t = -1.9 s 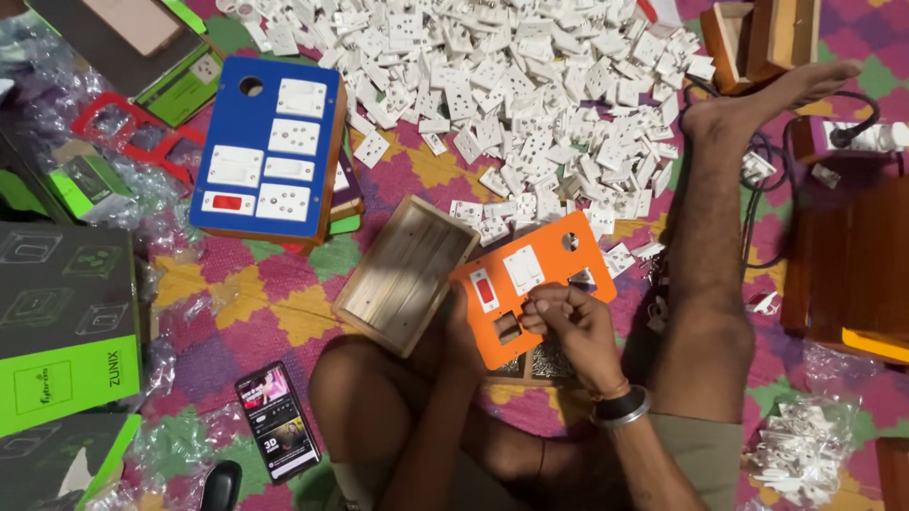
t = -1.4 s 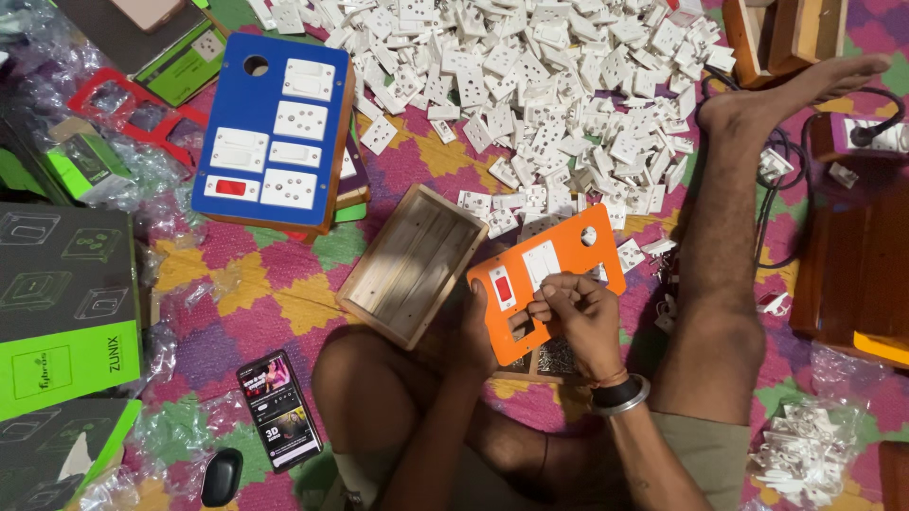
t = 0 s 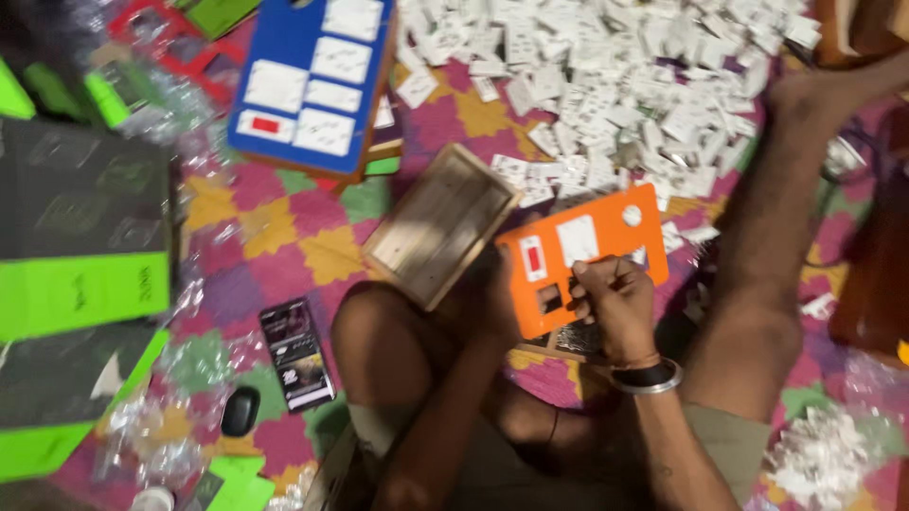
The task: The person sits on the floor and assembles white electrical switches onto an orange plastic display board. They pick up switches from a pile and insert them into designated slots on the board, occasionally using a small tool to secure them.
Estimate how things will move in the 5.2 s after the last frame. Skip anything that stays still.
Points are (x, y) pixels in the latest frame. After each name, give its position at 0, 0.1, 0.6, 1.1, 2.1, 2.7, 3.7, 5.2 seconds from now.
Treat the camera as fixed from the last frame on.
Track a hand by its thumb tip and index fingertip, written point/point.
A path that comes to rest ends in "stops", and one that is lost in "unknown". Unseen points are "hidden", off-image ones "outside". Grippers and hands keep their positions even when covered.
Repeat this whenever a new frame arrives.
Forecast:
orange plastic switch board: (582, 258) (567, 245) (543, 237) (578, 281) (560, 261) (560, 260) (588, 290) (523, 239)
left hand: (499, 242)/(557, 241) (474, 237)/(530, 232) (446, 235)/(491, 222) (493, 253)/(541, 252) (469, 245)/(517, 239) (477, 241)/(524, 238) (509, 264)/(546, 255) (535, 292)/(556, 273)
right hand: (581, 272)/(585, 285) (590, 284)/(597, 298) (580, 318)/(579, 305) (614, 261)/(605, 250) (603, 305)/(606, 305) (582, 327)/(586, 323) (587, 261)/(605, 259) (639, 228)/(633, 202)

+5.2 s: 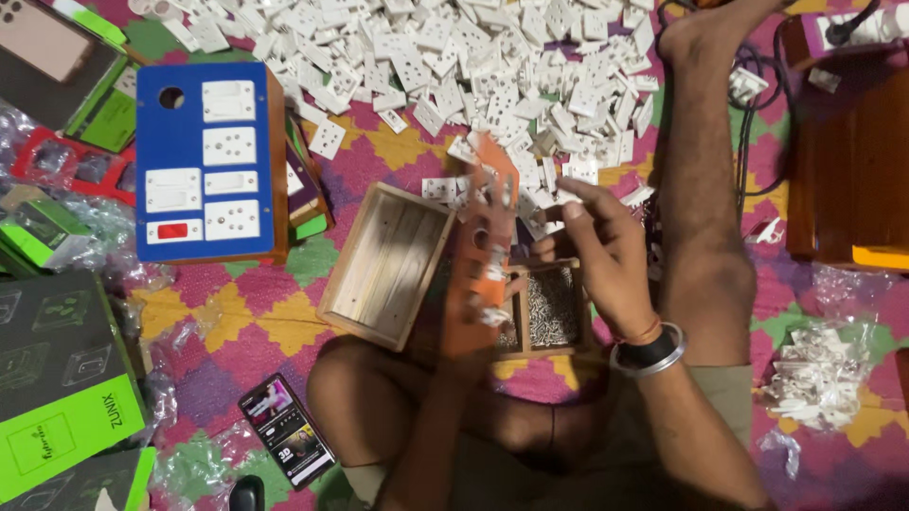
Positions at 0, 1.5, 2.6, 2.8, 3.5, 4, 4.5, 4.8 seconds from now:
orange plastic switch board: (480, 248) (457, 235) (438, 244) (439, 242) (412, 237) (450, 231) stops
left hand: (505, 297)/(522, 271) (441, 289)/(472, 269) (430, 280)/(460, 262) (428, 281)/(457, 262) (405, 279)/(434, 259) (438, 280)/(473, 262) stops
right hand: (572, 213)/(561, 189) (512, 248)/(505, 249) (503, 276)/(492, 253) (509, 279)/(496, 261) (497, 328)/(482, 317) (518, 268)/(510, 258) (506, 264)/(498, 264) (499, 265)/(494, 263)

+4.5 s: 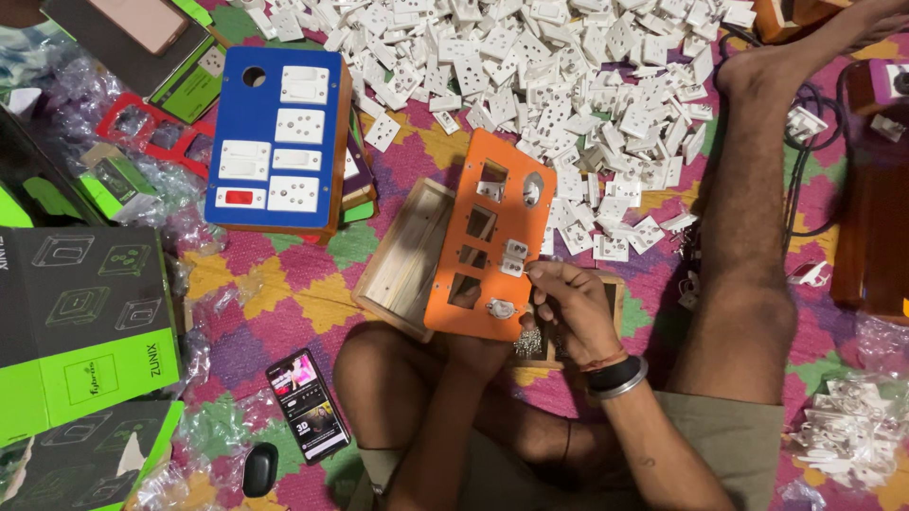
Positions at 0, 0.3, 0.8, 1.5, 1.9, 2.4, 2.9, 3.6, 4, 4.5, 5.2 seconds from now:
orange plastic switch board: (491, 236) (489, 237) (468, 238) (461, 234) (492, 238) (528, 249) (523, 252) (540, 257) (477, 231) (484, 232) (547, 257)
left hand: (473, 283)/(511, 269) (470, 286)/(508, 270) (450, 280)/(483, 261) (441, 279)/(465, 258) (464, 284)/(489, 269) (505, 298)/(527, 285) (508, 294)/(530, 286) (515, 296)/(536, 288) (460, 280)/(481, 265) (462, 280)/(485, 267) (519, 305)/(535, 279)
right hand: (537, 273)/(529, 272) (531, 273)/(526, 270) (531, 295)/(517, 282) (502, 321)/(505, 315) (563, 276)/(559, 269) (555, 263)/(551, 260) (543, 265)/(548, 258) (568, 248)/(578, 248) (529, 318)/(530, 310) (515, 318)/(516, 314) (558, 298)/(557, 287)

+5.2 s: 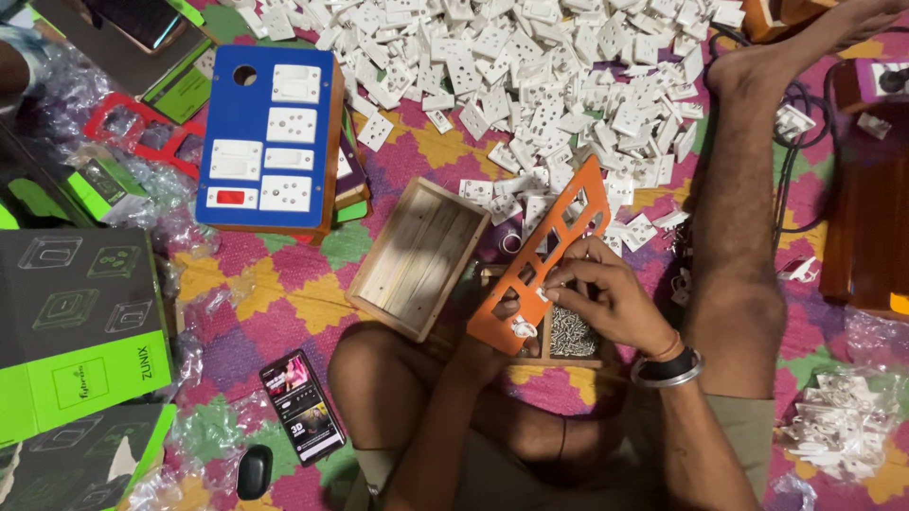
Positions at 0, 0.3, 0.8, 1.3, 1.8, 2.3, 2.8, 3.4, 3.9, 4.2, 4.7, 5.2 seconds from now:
orange plastic switch board: (541, 255) (539, 256) (531, 253) (531, 251) (531, 255) (535, 254) (539, 254) (545, 258) (575, 277) (578, 256) (509, 229) (469, 218)
left hand: (514, 303)/(530, 277) (514, 305)/(527, 277) (508, 298)/(526, 281) (510, 294)/(528, 276) (511, 292)/(532, 276) (517, 291)/(535, 280) (521, 295)/(539, 274) (526, 294)/(542, 283) (544, 317)/(539, 265) (502, 285)/(464, 237) (408, 259)/(456, 234) (372, 266)/(417, 230)
right hand: (552, 296)/(551, 285) (549, 293)/(547, 284) (545, 283)/(545, 275) (538, 275)/(546, 270) (539, 285)/(545, 277) (542, 279)/(548, 276) (544, 278)/(549, 275) (554, 272)/(572, 272) (626, 254)/(602, 249) (630, 254)/(622, 243) outside/(820, 14) unknown

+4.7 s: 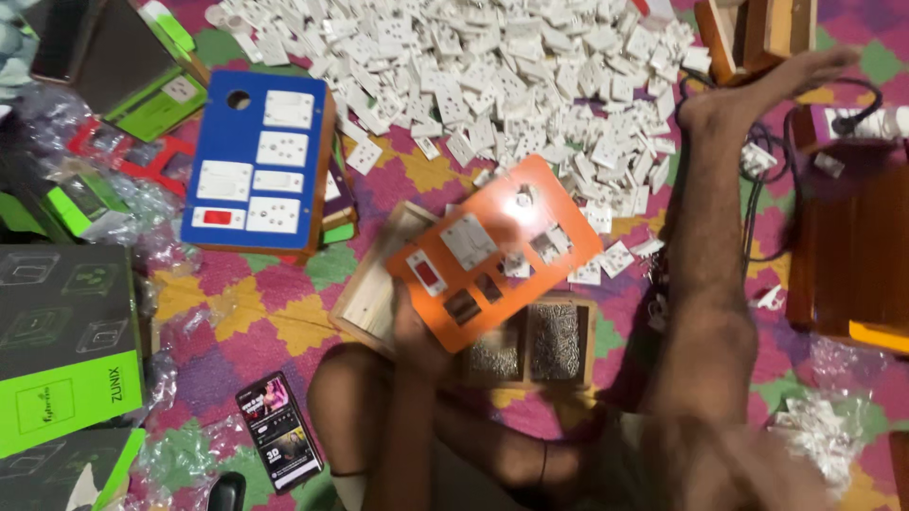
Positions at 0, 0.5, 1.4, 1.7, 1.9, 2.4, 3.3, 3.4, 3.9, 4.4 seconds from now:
orange plastic switch board: (493, 253) (454, 241) (532, 268) (531, 269) (494, 247) (500, 255) (528, 264) stops
white five-pin socket: hidden hidden (491, 320) (492, 317) (469, 304) (478, 305) (504, 314) (508, 310) (496, 307) (498, 310)
left hand: (393, 281)/(441, 257) (357, 287)/(402, 252) (429, 283)/(467, 263) (441, 282)/(480, 266) (411, 278)/(442, 261) (416, 280)/(446, 256) (446, 286)/(493, 279) (448, 286)/(494, 278) (433, 286)/(469, 266) (437, 286)/(474, 268)

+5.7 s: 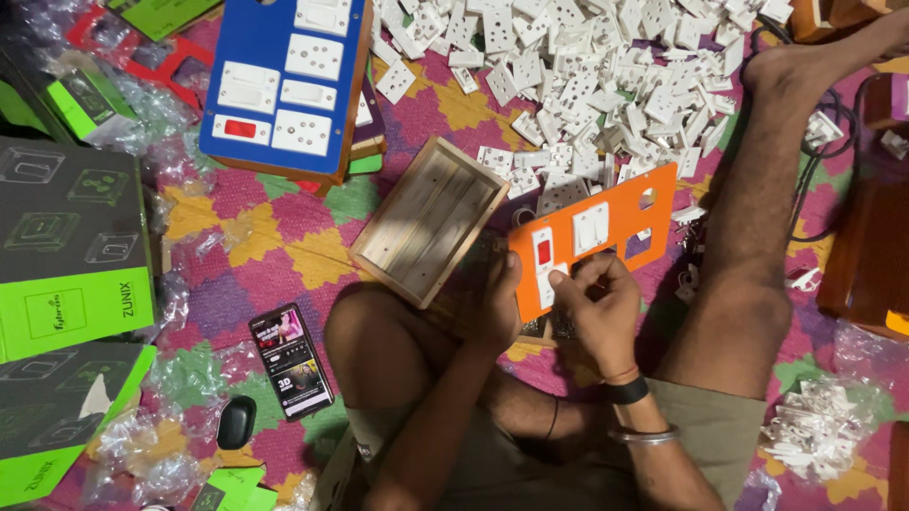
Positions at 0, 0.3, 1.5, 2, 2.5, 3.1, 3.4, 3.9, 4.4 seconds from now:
orange plastic switch board: (592, 240) (570, 217) (513, 174) (491, 187) (502, 188) (495, 184) (494, 184) (497, 183) (502, 185)
white five-pin socket: (550, 285) (535, 268) (482, 225) (467, 221) (477, 223) (471, 221) (472, 221) stops
left hand: (508, 253)/(544, 242) (508, 253)/(524, 229) (484, 248)/(465, 229) (475, 244)/(447, 219) (481, 247)/(453, 220) (476, 245)/(452, 223) (477, 244)/(455, 223) (478, 244)/(456, 220) (484, 242)/(466, 218)
right hand: (557, 275)/(573, 282) (594, 276)/(593, 287) (578, 239)/(579, 246) (498, 309)/(501, 307) (518, 320)/(515, 306) (509, 316)/(505, 307) (509, 322)/(505, 295) (496, 318)/(498, 311) (494, 318)/(497, 306)

